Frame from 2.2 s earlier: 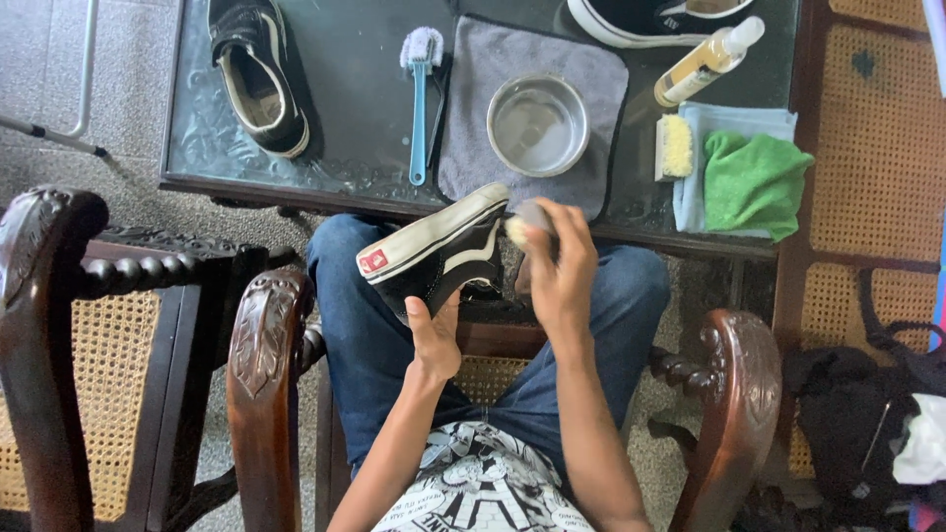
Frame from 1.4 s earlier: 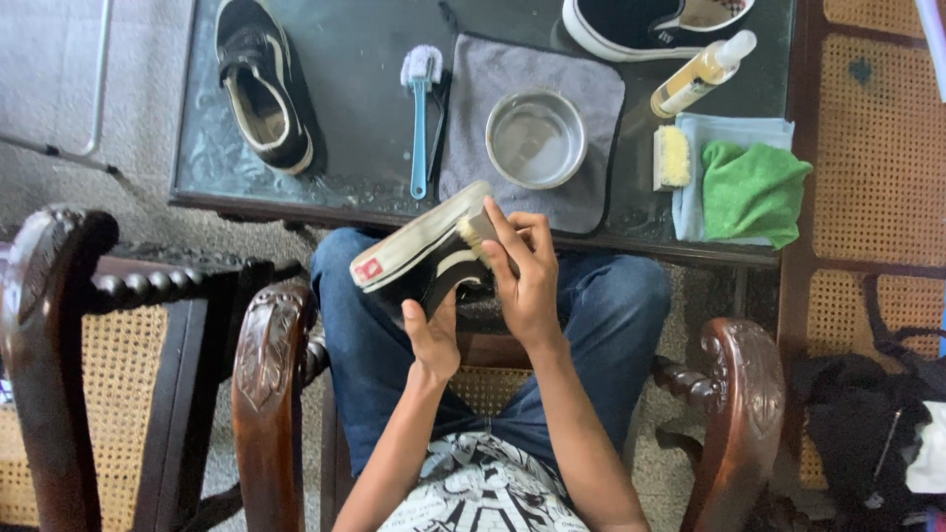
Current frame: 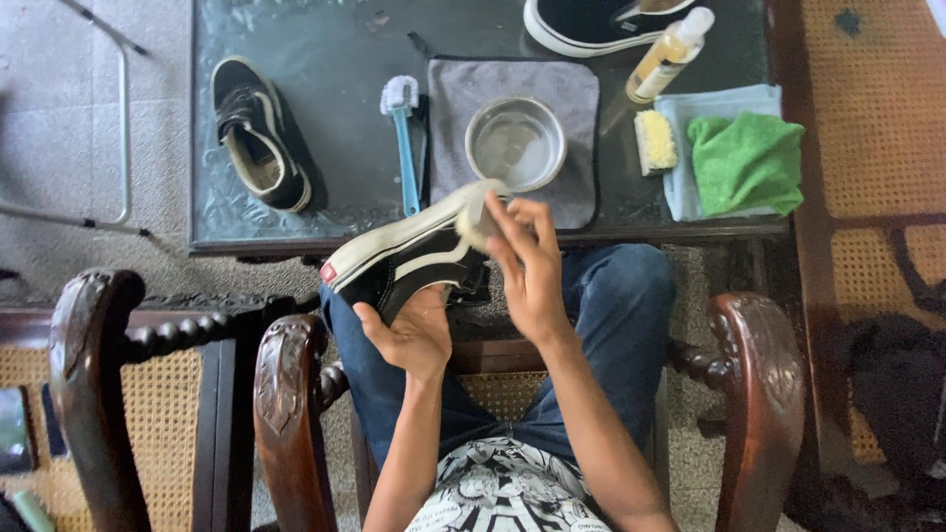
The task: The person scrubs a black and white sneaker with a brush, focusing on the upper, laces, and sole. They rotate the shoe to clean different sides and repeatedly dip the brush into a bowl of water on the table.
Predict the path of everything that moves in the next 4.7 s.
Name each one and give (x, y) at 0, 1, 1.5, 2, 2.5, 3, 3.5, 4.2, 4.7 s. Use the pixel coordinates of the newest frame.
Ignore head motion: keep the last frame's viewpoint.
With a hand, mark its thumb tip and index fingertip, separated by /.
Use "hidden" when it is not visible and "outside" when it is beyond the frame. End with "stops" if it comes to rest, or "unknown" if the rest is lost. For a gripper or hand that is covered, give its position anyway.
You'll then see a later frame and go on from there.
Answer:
black and white velcro sneaker: (417, 259) (411, 259) (412, 254) (411, 255) (425, 250) (424, 257) (407, 269) (458, 241) (472, 296)
grey block brush with pale bristles: (482, 225) (492, 257) (506, 225) (498, 227) (490, 251) (491, 246) (493, 246) (483, 288) (515, 260)
left hand: (365, 303)/(386, 245) (317, 299)/(374, 263) (310, 286)/(353, 254) (318, 285)/(354, 253) (327, 282)/(355, 249) (329, 280)/(371, 246) (460, 278)/(443, 255) (417, 285)/(466, 234) (505, 334)/(512, 305)
right hand: (494, 239)/(491, 194) (489, 276)/(472, 250) (503, 242)/(483, 217) (505, 236)/(471, 228) (491, 257)/(461, 255) (498, 252)/(470, 242) (498, 264)/(486, 233) (474, 307)/(480, 280) (517, 281)/(492, 259)

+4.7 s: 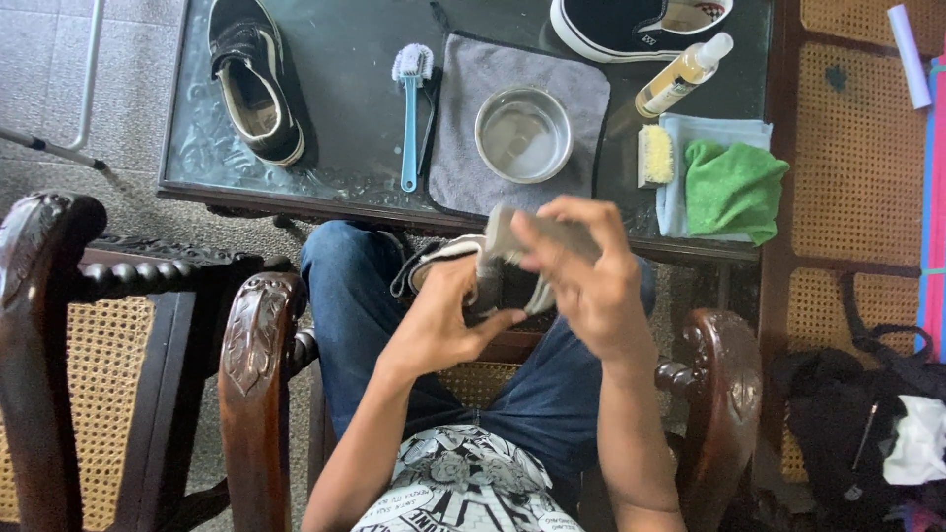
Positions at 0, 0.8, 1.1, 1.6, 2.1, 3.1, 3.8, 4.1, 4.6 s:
black and white velcro sneaker: (480, 273) (477, 236) (472, 213) (475, 178) (494, 145) (488, 177) (490, 230) (491, 221) (500, 234)
grey block brush with pale bristles: (535, 241) (528, 264) (527, 245) (524, 213) (572, 180) (500, 249) (521, 211) (516, 253) (535, 250)
left hand: (508, 316)/(521, 287) (491, 329)/(477, 327) (480, 297)/(478, 303) (483, 267)/(488, 283) (476, 250)/(481, 264) (462, 205)/(472, 202) (453, 209)/(473, 225) (455, 230)/(473, 234) (469, 297)/(501, 240)
right hand: (532, 263)/(514, 236) (533, 280)/(506, 252) (530, 260)/(504, 234) (521, 224)/(504, 198) (551, 178)/(540, 178) (478, 274)/(478, 221) (497, 236)/(495, 190) (498, 275)/(491, 230) (512, 269)/(516, 228)

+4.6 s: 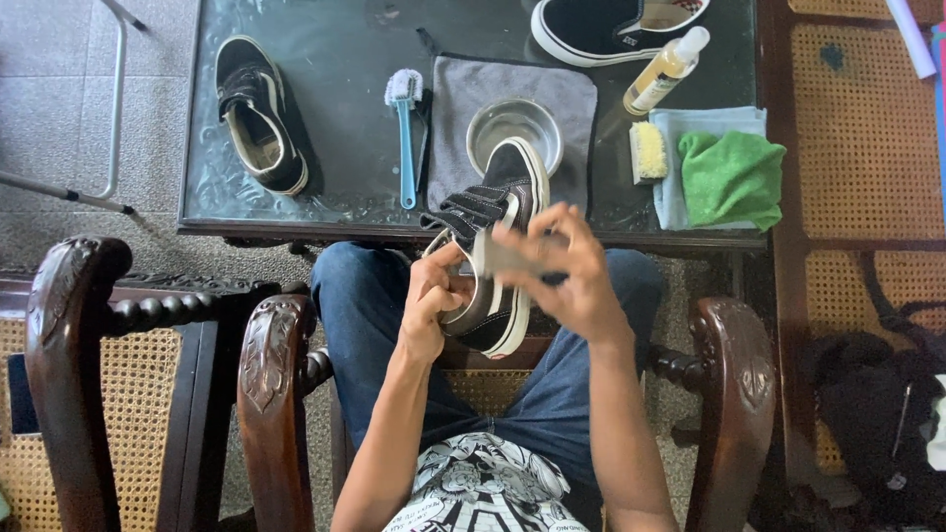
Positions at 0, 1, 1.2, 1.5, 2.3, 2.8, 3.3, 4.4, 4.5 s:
black and white velcro sneaker: (488, 244) (487, 236) (474, 223) (474, 219) (474, 219) (465, 208) (476, 204) (487, 230) (484, 229)
grey block brush with pale bristles: (517, 256) (506, 258) (501, 305) (500, 294) (517, 262) (538, 207) (564, 215) (543, 186) (548, 168)
left hand: (463, 306)/(491, 249) (416, 232)/(473, 231) (416, 233)/(460, 239) (463, 243)/(468, 241) (490, 287)/(484, 251) (478, 289)/(485, 259) (466, 304)/(477, 297) (471, 315)/(471, 326) (466, 307)/(475, 317)
right hand: (498, 275)/(496, 236) (489, 279)/(484, 236) (491, 328)/(475, 291) (489, 317)/(470, 281) (510, 287)/(502, 243) (533, 226)/(537, 181) (567, 235)/(576, 181) (537, 201)/(555, 159) (538, 179)/(561, 140)

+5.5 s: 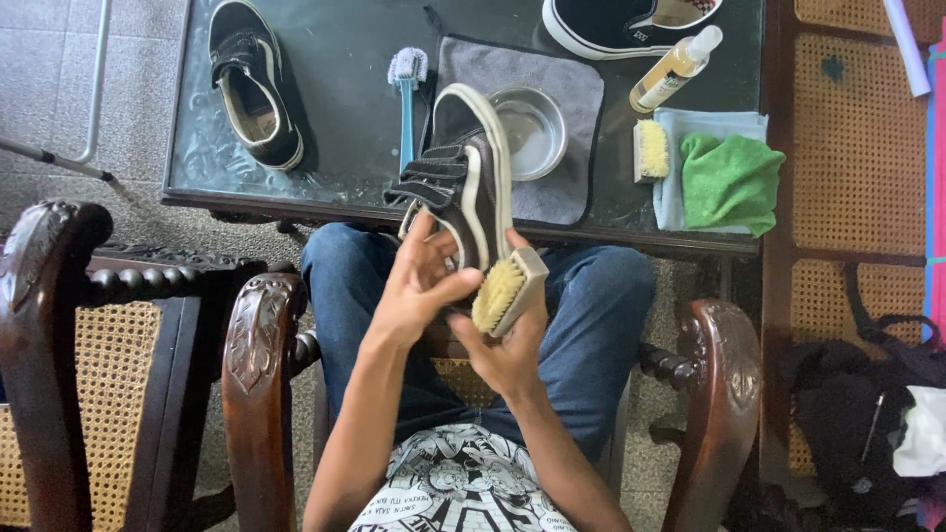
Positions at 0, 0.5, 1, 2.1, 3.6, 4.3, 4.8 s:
black and white velcro sneaker: (461, 186) (475, 227) (480, 228) (458, 220) (450, 229) (456, 217) (447, 227)
grey block brush with pale bristles: (508, 291) (495, 266) (499, 259) (567, 229) (499, 231) (472, 226) (490, 220)
left hand: (484, 279)/(453, 191) (473, 337)/(461, 233) (462, 335)/(459, 230) (361, 275)/(443, 240) (426, 244)/(440, 229) (429, 245)/(442, 223) (427, 248)/(442, 221)
right hand: (454, 316)/(515, 239) (488, 292)/(501, 237) (499, 285)/(496, 233) (556, 229)/(581, 216) (495, 250)/(474, 213) (475, 245)/(468, 196) (487, 236)/(493, 190)

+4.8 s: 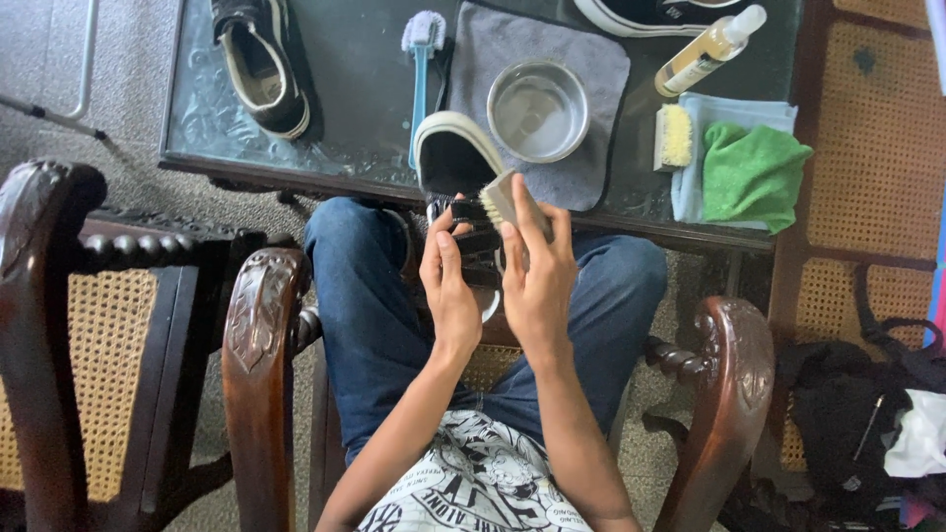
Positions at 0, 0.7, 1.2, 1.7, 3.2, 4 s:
black and white velcro sneaker: (464, 211) (463, 209) (462, 199) (453, 197) stops
grey block brush with pale bristles: (513, 207) (517, 207) (495, 231) (495, 226) (509, 219) (526, 253)
left hand: (442, 232)/(459, 204) (439, 248)/(455, 212) (422, 240)/(447, 195) (425, 236)/(434, 192) (438, 249)/(453, 203) (432, 256)/(458, 210)
right hand: (509, 224)/(518, 175) (516, 223)/(533, 176) (491, 248)/(497, 200) (493, 244)/(501, 197) (516, 236)/(523, 188) (517, 244)/(516, 218)

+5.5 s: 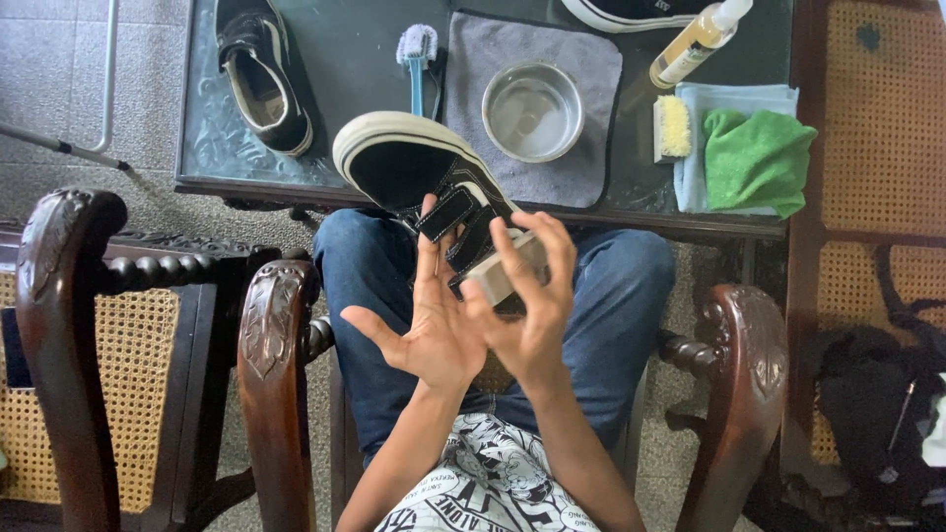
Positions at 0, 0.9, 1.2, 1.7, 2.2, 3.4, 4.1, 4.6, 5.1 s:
black and white velcro sneaker: (432, 199) (435, 198) (449, 200) (457, 215) (458, 221) (462, 207) (465, 204) (476, 216) (479, 217)
grey block brush with pale bristles: (506, 266) (535, 239) (493, 256) (546, 215) (511, 214) (557, 199) (570, 207) (540, 211) (531, 218)
left hand: (344, 318)/(431, 208) (477, 288)/(435, 200) (491, 297)/(453, 204) (482, 310)/(458, 215) (478, 304)/(459, 217) (482, 309)/(469, 215) stops
right hand: (465, 283)/(495, 222) (505, 241)/(523, 192) (449, 288)/(473, 214) (514, 218)/(537, 171) (478, 222)/(499, 165) (519, 201)/(536, 163) (543, 204)/(560, 167) (510, 210)/(525, 173) (500, 224)/(519, 184)

